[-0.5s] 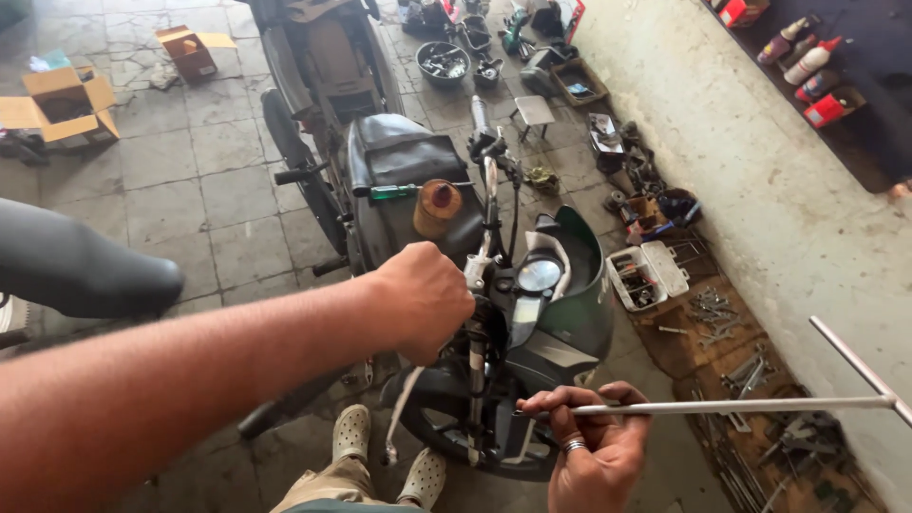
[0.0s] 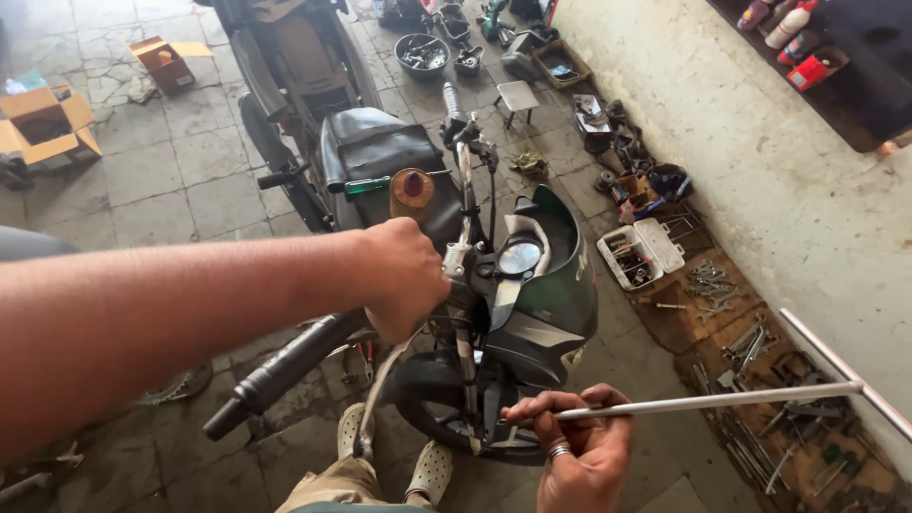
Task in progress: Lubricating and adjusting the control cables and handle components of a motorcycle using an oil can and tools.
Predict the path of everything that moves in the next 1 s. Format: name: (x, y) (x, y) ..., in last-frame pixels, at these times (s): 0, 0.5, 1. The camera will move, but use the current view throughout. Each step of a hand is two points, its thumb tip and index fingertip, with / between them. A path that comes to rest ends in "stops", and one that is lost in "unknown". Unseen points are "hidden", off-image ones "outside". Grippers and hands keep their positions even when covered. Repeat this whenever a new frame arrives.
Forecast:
metal T-handle socket wrench: (717, 400) (708, 419) (694, 421)
left hand: (389, 320)/(397, 296) (371, 291)/(380, 290) (360, 309)/(378, 299)
right hand: (545, 409)/(585, 389) (537, 418)/(578, 403) (533, 422)/(574, 408)

